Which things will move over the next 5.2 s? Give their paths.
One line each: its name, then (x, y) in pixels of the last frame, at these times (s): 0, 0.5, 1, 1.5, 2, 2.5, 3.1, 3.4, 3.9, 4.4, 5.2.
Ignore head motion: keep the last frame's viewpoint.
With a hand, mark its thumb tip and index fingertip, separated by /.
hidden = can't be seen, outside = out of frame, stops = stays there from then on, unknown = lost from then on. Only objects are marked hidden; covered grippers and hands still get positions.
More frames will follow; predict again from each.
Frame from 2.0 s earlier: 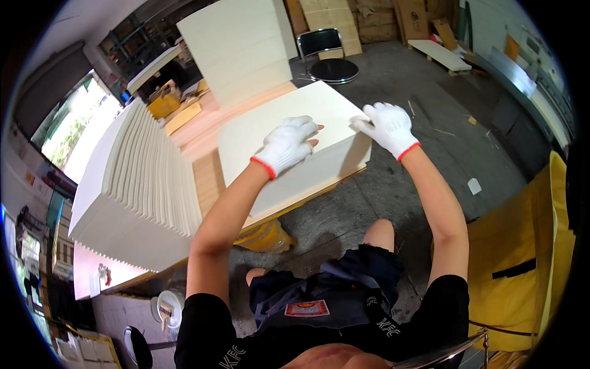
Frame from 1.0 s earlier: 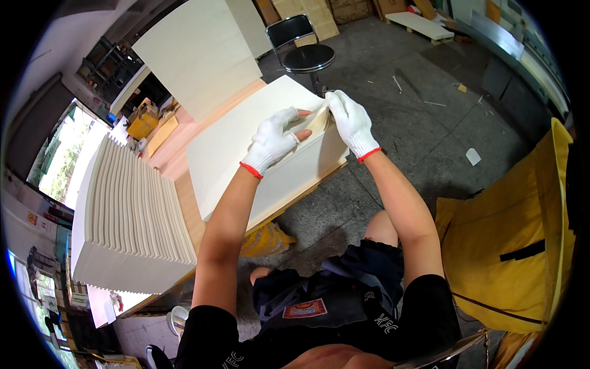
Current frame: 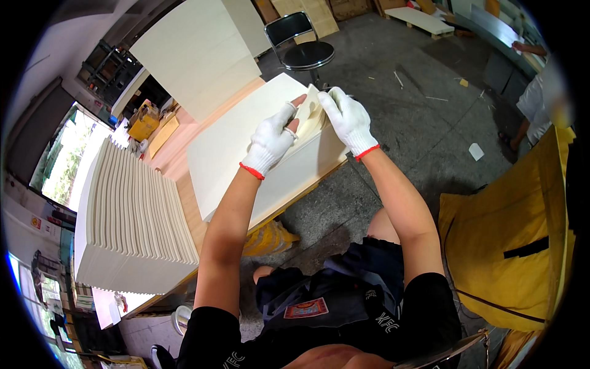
left hand: (300, 122)/(306, 109) (308, 131)/(305, 116) (309, 131)/(307, 118) (305, 128)/(307, 117) (304, 123)/(305, 114) (313, 132)/(308, 117) (300, 123)/(307, 115) (306, 127)/(308, 116) (304, 121)/(308, 111) (304, 123)/(306, 112) (291, 137)/(298, 113)
right hand: (323, 94)/(329, 104) (325, 95)/(330, 102) (324, 95)/(329, 103) (323, 95)/(329, 103) (323, 95)/(329, 105) (323, 96)/(329, 102) (319, 97)/(330, 102) (326, 92)/(330, 103) (325, 95)/(331, 105) (324, 96)/(330, 104) (342, 91)/(348, 95)

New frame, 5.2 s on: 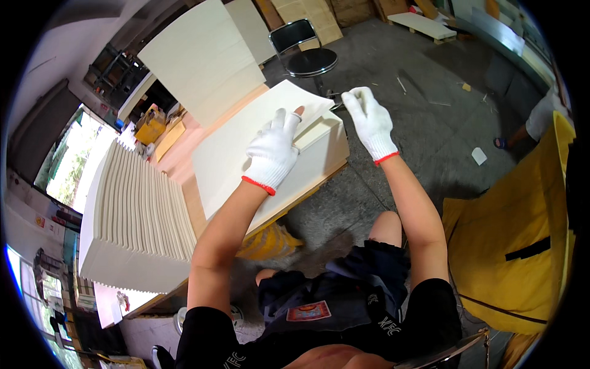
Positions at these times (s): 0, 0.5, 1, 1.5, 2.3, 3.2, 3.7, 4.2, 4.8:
batch of white paper sheets: (251, 137) (159, 122) (152, 147) (128, 111) (75, 155) (100, 204) (101, 206) (91, 196) (91, 196)
left hand: (292, 141)/(298, 118) (137, 130)/(136, 128) (108, 159)/(108, 154) (102, 149)/(101, 144) (54, 236)/(54, 232) (89, 264)/(85, 260) (89, 266)/(87, 262) (75, 264)/(67, 254) (276, 143)/(281, 132)
right hand: (340, 96)/(347, 100) (217, 196)/(224, 164) (218, 229)/(212, 187) (196, 171)/(180, 138) (79, 171)/(89, 161) (103, 226)/(102, 217) (105, 227)/(105, 217) (159, 237)/(141, 221) (327, 117)/(338, 110)

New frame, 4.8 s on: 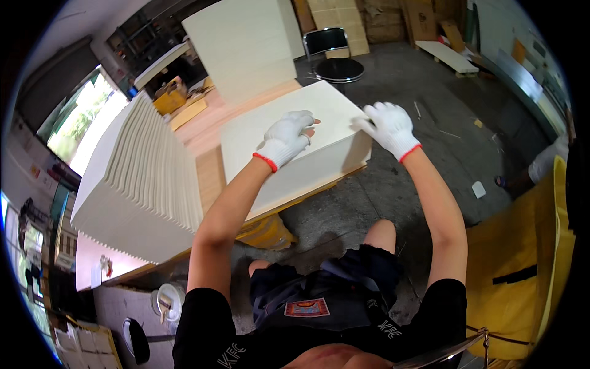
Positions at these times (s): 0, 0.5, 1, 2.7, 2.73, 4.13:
left hand: (309, 133)/(316, 124) (334, 125)/(340, 118) (338, 132)/(339, 116) (338, 134)/(340, 121) stops
right hand: (359, 120)/(370, 116) (362, 103)/(363, 117) (363, 105)/(361, 118) stops

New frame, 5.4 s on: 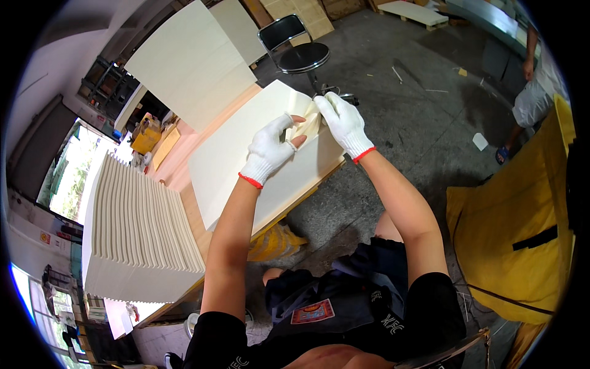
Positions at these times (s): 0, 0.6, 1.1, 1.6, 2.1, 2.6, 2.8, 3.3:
batch of white paper sheets: (245, 140) (245, 140) (245, 139) (245, 139) (245, 143) (190, 111) (141, 166) (136, 182)
left hand: (303, 139)/(299, 120) (298, 134)/(299, 122) (304, 138)/(302, 122) (302, 138)/(300, 124) (295, 141)/(306, 113) (207, 126)/(204, 131) (128, 164)/(128, 161) (116, 186)/(111, 179)
right hand: (318, 97)/(326, 112) (315, 100)/(323, 110) (316, 99)/(324, 112) (316, 100)/(324, 111) (322, 116)/(333, 101) (315, 154)/(305, 127) (254, 180)/(256, 135) (214, 232)/(209, 189)

